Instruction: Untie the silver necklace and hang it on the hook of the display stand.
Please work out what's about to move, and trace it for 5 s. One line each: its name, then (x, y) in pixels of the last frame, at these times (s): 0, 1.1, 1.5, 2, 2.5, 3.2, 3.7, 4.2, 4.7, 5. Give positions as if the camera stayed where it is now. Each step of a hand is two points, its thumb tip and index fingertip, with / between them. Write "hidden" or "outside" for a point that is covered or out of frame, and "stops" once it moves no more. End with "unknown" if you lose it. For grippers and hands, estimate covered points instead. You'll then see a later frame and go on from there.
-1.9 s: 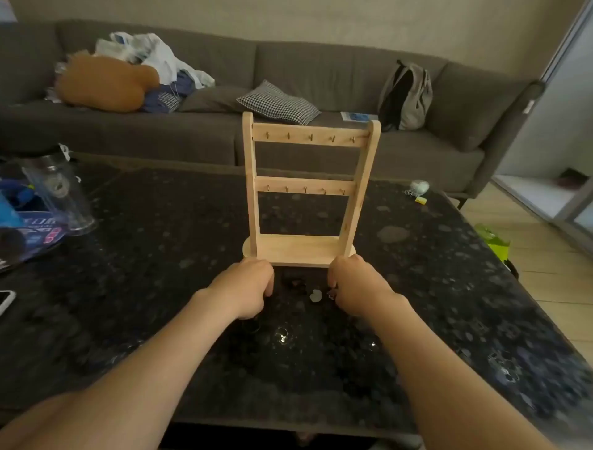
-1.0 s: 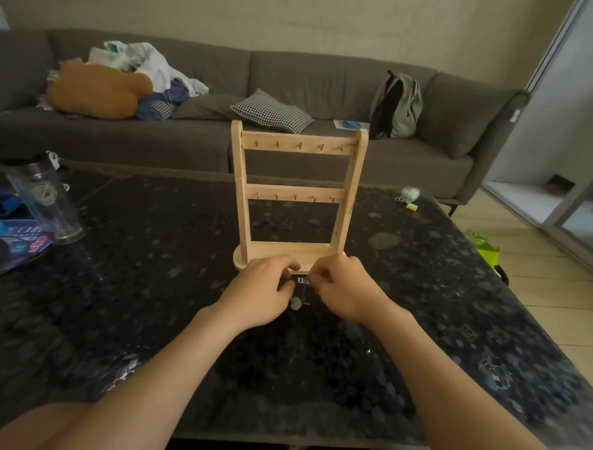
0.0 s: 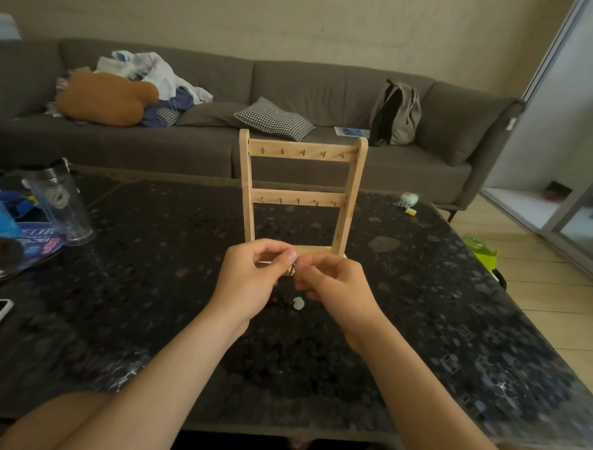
silver chain necklace: (293, 269) (290, 250) (287, 246) (292, 252) (284, 250) (294, 262) (303, 268) (295, 262) stops
left hand: (291, 253)/(297, 248) (280, 239)/(289, 240) (277, 237)/(281, 231) (281, 243)/(291, 234) (269, 240)/(278, 231) (275, 255)/(295, 258) (305, 261)/(308, 254) (290, 246)/(300, 249) stops
right hand: (299, 265)/(296, 264) (301, 248)/(283, 267) (299, 241)/(288, 243) (304, 237)/(281, 254) (305, 238)/(293, 262) (327, 230)/(306, 244) (317, 233)/(304, 248) (301, 249)/(303, 236) (301, 255)/(308, 240) (302, 253)/(311, 238)

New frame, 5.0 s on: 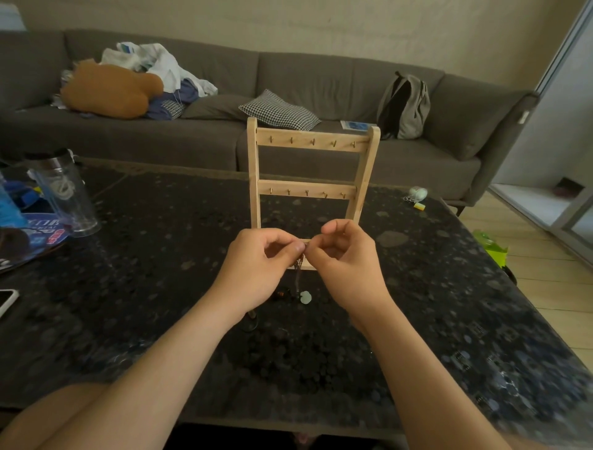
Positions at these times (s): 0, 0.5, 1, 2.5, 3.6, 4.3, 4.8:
silver chain necklace: (301, 259) (302, 257) (302, 258) (298, 357) (301, 284) (309, 301) (305, 308)
left hand: (300, 243)/(309, 242) (301, 246)/(304, 240) (300, 246)/(305, 257) (296, 355)/(301, 354) (295, 280)/(301, 287) (288, 271)/(295, 298) (281, 288)/(290, 285)
right hand: (311, 245)/(320, 230) (308, 243)/(316, 231) (312, 247)/(312, 244) (304, 350)/(300, 342) (305, 287)/(303, 283) (311, 284)/(317, 312) (311, 289)/(300, 296)

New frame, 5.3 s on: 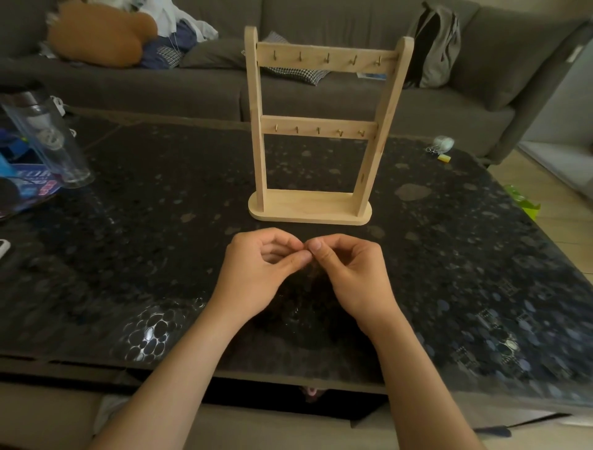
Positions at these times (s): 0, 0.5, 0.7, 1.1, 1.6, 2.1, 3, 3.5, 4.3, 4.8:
silver chain necklace: (309, 251) (304, 251) (301, 250) (295, 266) (301, 271) (311, 261) (307, 269) (307, 268) (313, 265) (300, 266)
left hand: (308, 256)/(304, 246) (294, 240)/(292, 236) (289, 242)/(287, 234) (281, 245)/(291, 240) (291, 248)/(291, 239) (302, 260)/(301, 242) (296, 262)/(307, 257) (301, 258)/(307, 256) (307, 268)/(310, 264) (295, 255)/(301, 250)
right hand: (316, 243)/(308, 245) (312, 258)/(309, 236) (312, 257)/(308, 238) (307, 263)/(300, 251) (306, 257)/(301, 262) (314, 253)/(309, 257) (311, 255)/(304, 269) (310, 257)/(303, 270) (318, 252)/(306, 269) (309, 257)/(300, 253)

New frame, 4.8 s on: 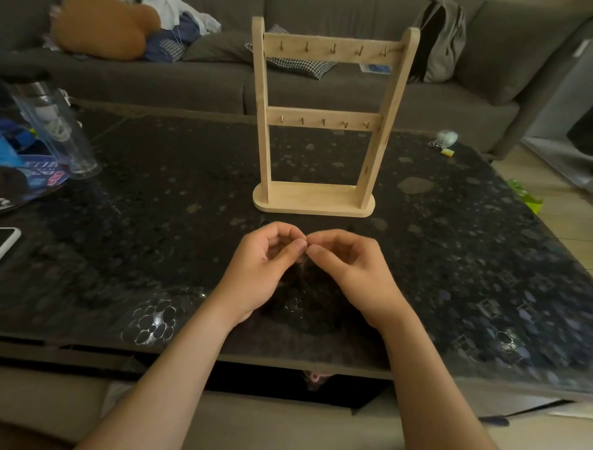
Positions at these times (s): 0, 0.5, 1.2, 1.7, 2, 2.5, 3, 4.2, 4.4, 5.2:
silver chain necklace: (305, 255) (302, 261) (316, 272) (307, 266) (302, 256) (313, 245) (309, 242) (302, 252) (301, 259) (300, 261)
left hand: (300, 244)/(306, 240) (300, 252)/(304, 242) (311, 273)/(311, 270) (300, 258)/(301, 261) (295, 253)/(304, 263) (299, 242)/(314, 242) (289, 238)/(303, 248) (294, 246)/(292, 256) (291, 253)/(282, 260) (291, 261)/(275, 266)
right hand: (313, 246)/(304, 242) (308, 256)/(305, 248) (320, 265)/(317, 285) (311, 261)/(308, 281) (313, 248)/(304, 263) (321, 233)/(324, 265) (327, 232)/(320, 244) (309, 253)/(307, 250) (309, 255)/(303, 255) (301, 272)/(302, 268)

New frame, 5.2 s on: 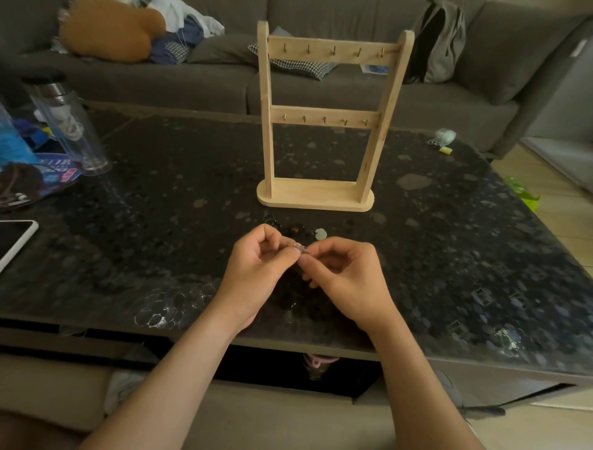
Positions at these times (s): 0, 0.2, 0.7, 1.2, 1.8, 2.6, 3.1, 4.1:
silver chain necklace: (302, 251) (305, 252) (294, 240) (300, 234) (310, 247) (323, 255) (318, 251) (306, 255)
left hand: (294, 251)/(279, 255) (283, 243)/(278, 246) (279, 232)/(286, 231) (274, 234)/(291, 234) (277, 250)/(305, 237) (313, 257)/(321, 255) (305, 249)/(310, 250) (300, 254)/(304, 253)
right hand: (304, 260)/(304, 257) (314, 251)/(308, 257) (327, 235)/(315, 245) (334, 229)/(331, 232) (338, 232)/(341, 221) (334, 240)/(334, 208) (330, 248)/(330, 245) (309, 246)/(305, 253)

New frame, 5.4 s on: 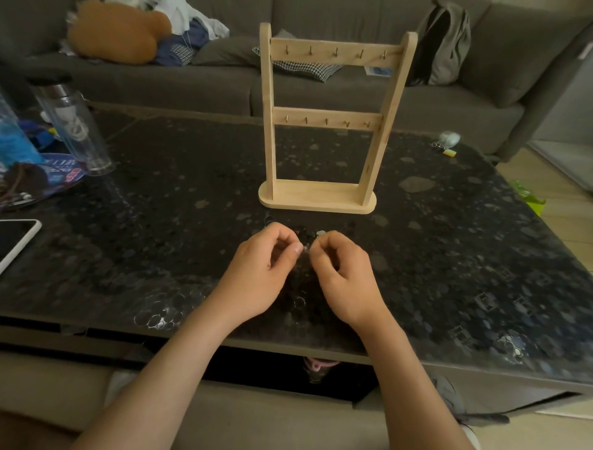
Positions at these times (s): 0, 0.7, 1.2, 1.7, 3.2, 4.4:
left hand: (298, 245)/(301, 246) (300, 251)/(305, 238) (294, 247)/(302, 246) (300, 249)/(307, 230) (299, 251)/(307, 244) (304, 240)/(308, 241)
right hand: (313, 247)/(308, 257) (309, 251)/(307, 254) (323, 235)/(311, 256) (319, 239)/(308, 252) (323, 243)/(318, 239) (317, 245)/(314, 240)

